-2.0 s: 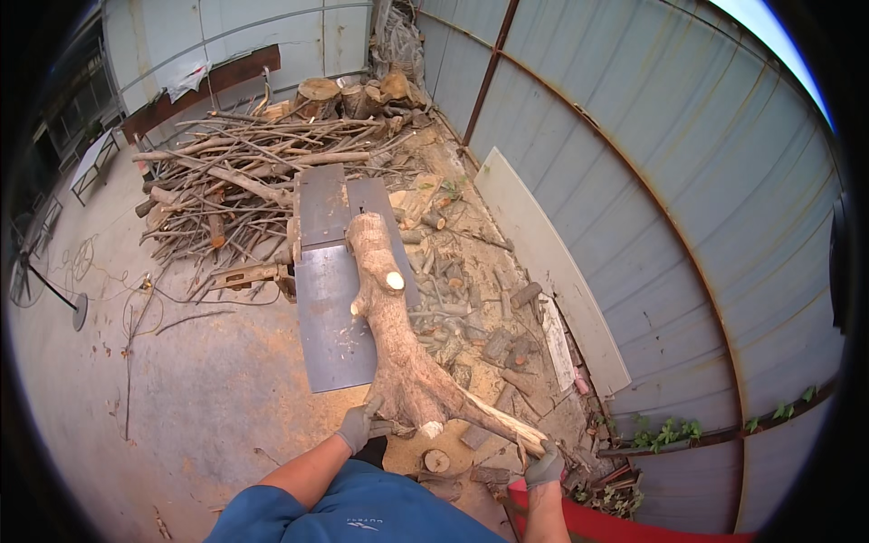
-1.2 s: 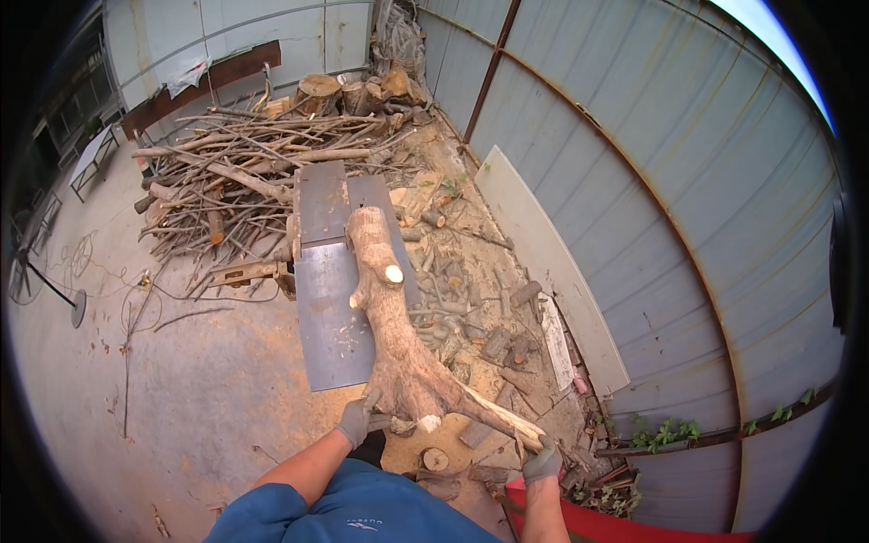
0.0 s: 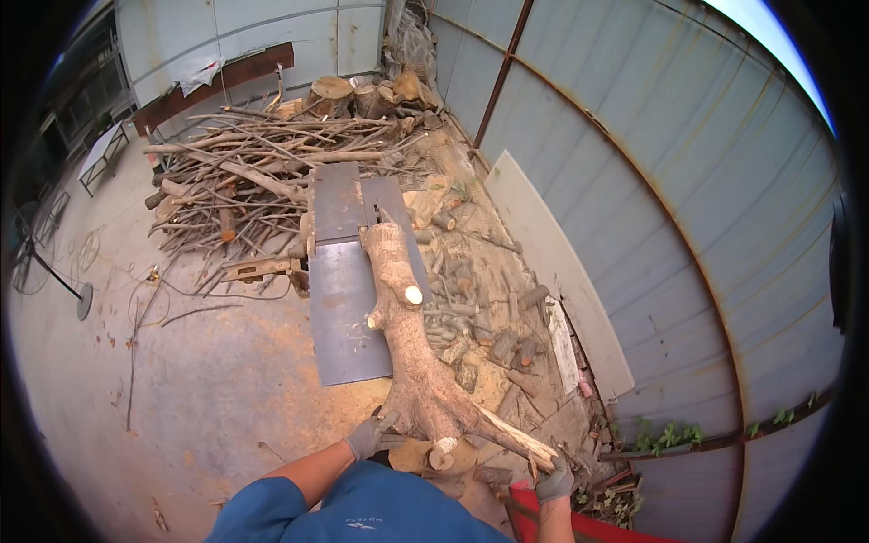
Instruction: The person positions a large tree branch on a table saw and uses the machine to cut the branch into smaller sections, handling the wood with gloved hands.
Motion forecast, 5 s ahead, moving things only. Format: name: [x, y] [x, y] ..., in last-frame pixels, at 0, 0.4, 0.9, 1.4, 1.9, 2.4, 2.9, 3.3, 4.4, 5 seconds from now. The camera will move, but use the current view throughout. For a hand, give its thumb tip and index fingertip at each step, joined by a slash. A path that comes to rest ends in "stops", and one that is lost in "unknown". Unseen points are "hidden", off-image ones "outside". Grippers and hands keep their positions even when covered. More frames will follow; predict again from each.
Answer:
large forked tree branch: [410, 353] [415, 383] [415, 373] [413, 367] [411, 360] [410, 354] [408, 348] [408, 342] [406, 332] [405, 329]
left hand: [395, 412]/[396, 419] [398, 444]/[400, 449] [400, 433]/[401, 438] [399, 427]/[397, 435] [397, 419]/[397, 427] [395, 412]/[397, 419] [394, 404]/[396, 413] [393, 399]/[395, 407] [392, 386]/[389, 396] [388, 382]/[388, 392]
right hand: [555, 456]/[550, 447] [558, 490]/[549, 477] [560, 474]/[552, 465] [558, 470]/[552, 460] [556, 463]/[550, 453] [556, 458]/[550, 450] [556, 450]/[550, 443] [555, 448]/[549, 440] [552, 434]/[545, 426] [552, 429]/[546, 421]

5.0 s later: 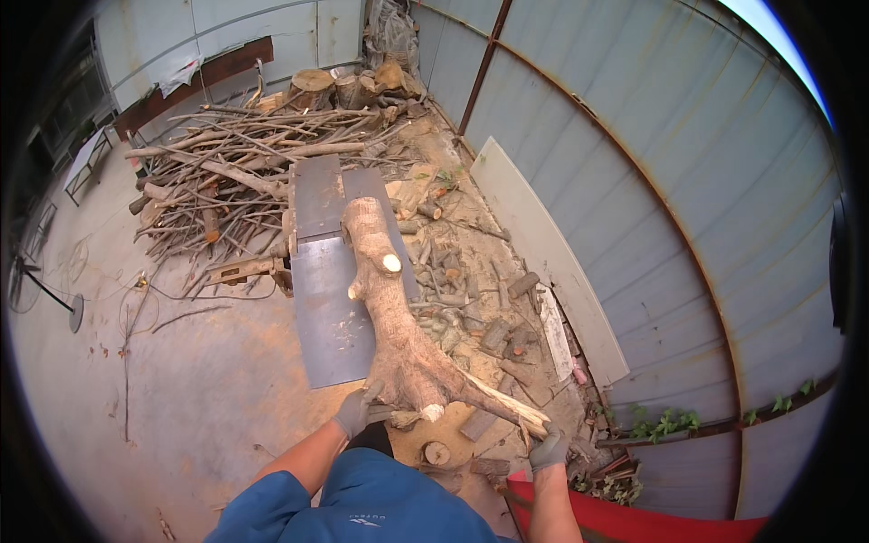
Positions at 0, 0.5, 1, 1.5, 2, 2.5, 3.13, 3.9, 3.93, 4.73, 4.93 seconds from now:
large forked tree branch: [394, 326] [421, 385] [389, 397] [325, 422] [254, 455] [260, 400] [268, 334] [289, 299] [289, 295] [314, 285] [316, 285]
left hand: [379, 381]/[379, 390] [417, 463]/[420, 460] [381, 481]/[380, 457] [321, 477]/[324, 456] [214, 531]/[222, 501] [163, 475]/[170, 452] [122, 442]/[120, 395] [143, 312]/[164, 281] [142, 304]/[165, 275] [168, 237]/[188, 225] [182, 237]/[197, 230]
right hand: [548, 423]/[541, 415] [579, 479]/[570, 471] [519, 529]/[511, 521] outside [209, 521]/[206, 507] [257, 445]/[252, 447] [230, 372]/[213, 363] [279, 320]/[284, 326] [282, 324]/[286, 331] [269, 312]/[266, 316] [265, 312]/[269, 323]

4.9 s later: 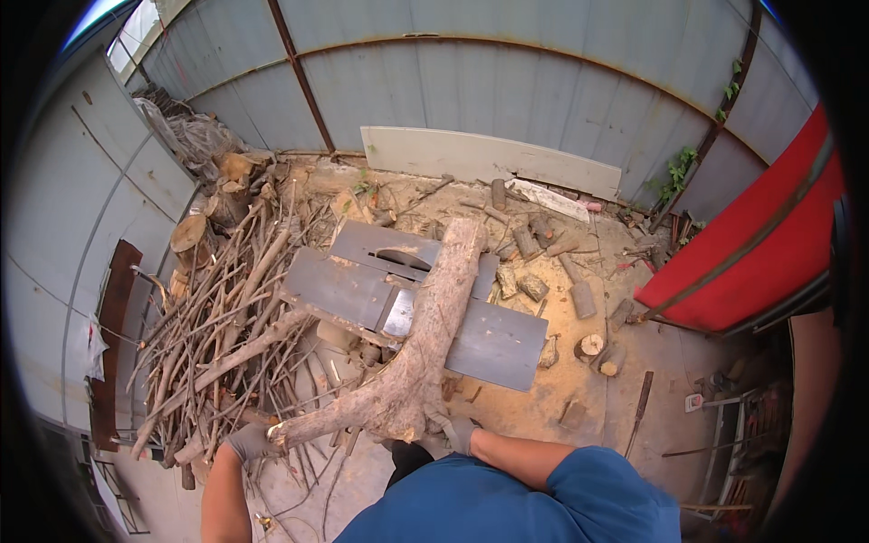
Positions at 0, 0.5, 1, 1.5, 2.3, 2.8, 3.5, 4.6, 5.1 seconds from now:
large forked tree branch: [426, 343] [439, 345] [437, 343] [431, 339] [417, 335] [413, 333] [402, 328] [386, 324] [376, 320]
left hand: [286, 454]/[285, 434] [308, 445]/[306, 431] [307, 439]/[301, 422] [304, 435]/[298, 420] [294, 431]/[291, 415] [292, 430]/[290, 407] [281, 421]/[281, 403] [266, 412]/[267, 398] [262, 403]/[264, 391]
right hand: [426, 406]/[428, 411] [446, 402]/[438, 406] [445, 402]/[442, 402] [434, 398]/[437, 400] [422, 389]/[421, 389] [417, 386]/[417, 387] [401, 381]/[402, 380] [394, 378]/[394, 379] [377, 367]/[383, 373]

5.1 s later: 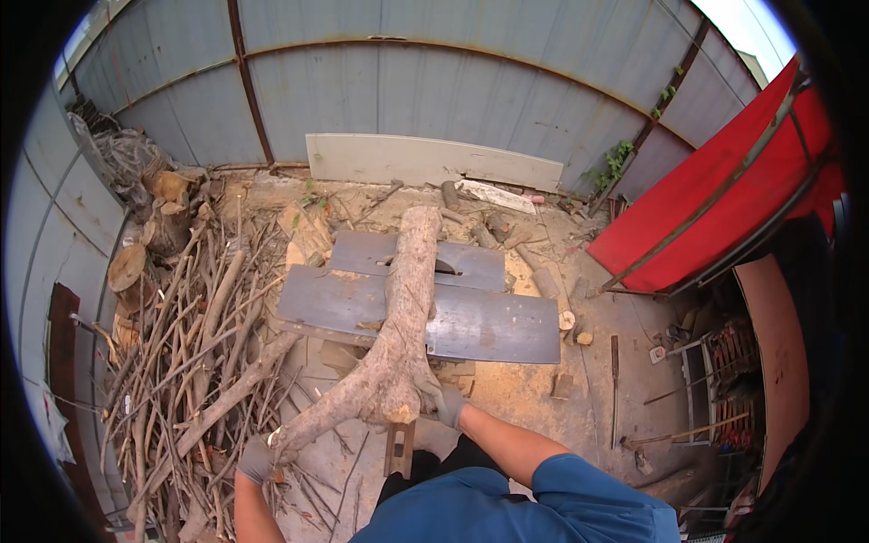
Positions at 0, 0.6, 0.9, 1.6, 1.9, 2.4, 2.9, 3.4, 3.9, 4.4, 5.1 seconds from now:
large forked tree branch: [403, 330] [380, 326] [351, 322] [339, 373] [371, 405] [536, 356] [516, 347] [490, 334] [482, 335] [481, 336] [475, 332]
left hand: [297, 456]/[290, 441] [270, 442]/[262, 430] [258, 451]/[250, 435] outside outside [486, 530]/[458, 518] [435, 482]/[404, 464] [420, 463]/[390, 447] [427, 462]/[402, 457] [442, 466]/[412, 463] [493, 424]/[449, 396]
right hand: [417, 378]/[415, 384] [392, 373]/[392, 383] [363, 369]/[378, 381] [372, 419]/[346, 428] [389, 423]/[360, 430] [531, 375]/[505, 372] [538, 362]/[513, 365] [507, 379]/[506, 373] [498, 381]/[501, 373] [492, 377]/[494, 372] [476, 396]/[500, 384]

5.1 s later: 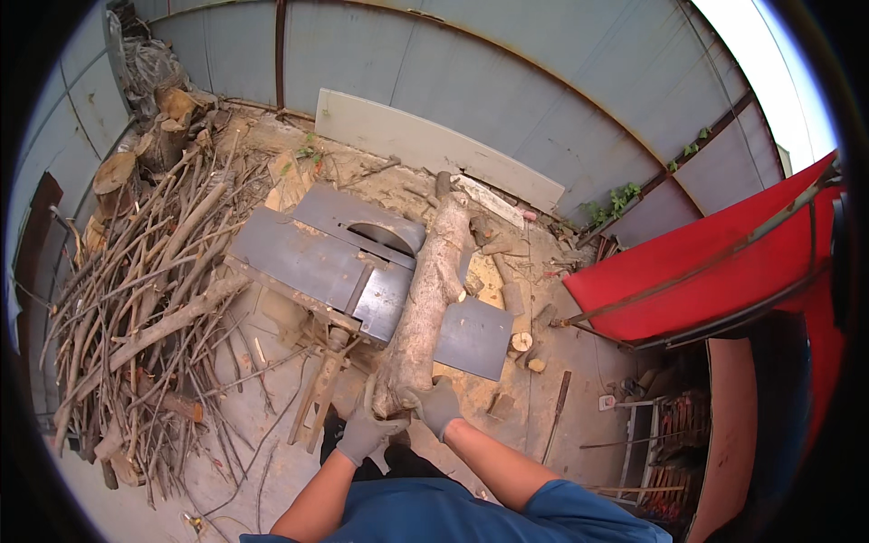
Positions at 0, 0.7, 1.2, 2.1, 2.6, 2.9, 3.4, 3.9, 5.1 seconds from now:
large forked tree branch: [420, 323] [418, 323] [423, 330] [416, 328] [410, 326] [412, 323] [415, 326] [407, 323] [402, 314]
left hand: [410, 424]/[374, 380] [397, 415]/[374, 382] [384, 450]/[353, 420] [391, 439]/[361, 431] [393, 451]/[366, 432] [396, 448]/[376, 432] [393, 446]/[367, 431] [390, 443]/[363, 428] [399, 447]/[374, 431]
right hand: [401, 389]/[432, 384] [395, 388]/[407, 384] [409, 383]/[409, 382] [384, 376]/[388, 380] [368, 368]/[371, 374] [361, 365]/[364, 368] [368, 371]/[365, 375] [364, 364]/[362, 372] [337, 354]/[344, 367]

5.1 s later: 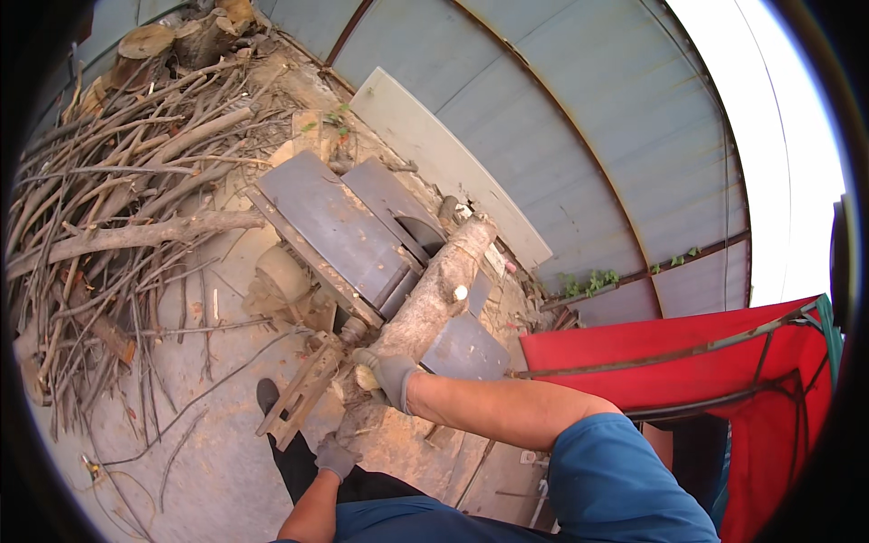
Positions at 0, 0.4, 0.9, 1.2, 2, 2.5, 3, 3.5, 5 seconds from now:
large forked tree branch: [415, 323] [412, 323] [411, 322] [411, 323] [405, 322] [393, 314] [377, 310] [399, 321] [411, 421]
left hand: [361, 456]/[333, 433] [365, 458]/[339, 438] [372, 461]/[344, 440] [379, 461]/[356, 451] [393, 472]/[372, 462] [383, 465]/[367, 458] [382, 472]/[379, 461] [391, 476]/[383, 465] outside
right hand: [353, 347]/[351, 362] [345, 345]/[354, 363] [346, 346]/[354, 359] [342, 341]/[352, 360] [337, 361]/[366, 371] [365, 413]/[381, 388] [359, 464]/[366, 446] [380, 471]/[373, 449] [388, 475]/[363, 467]

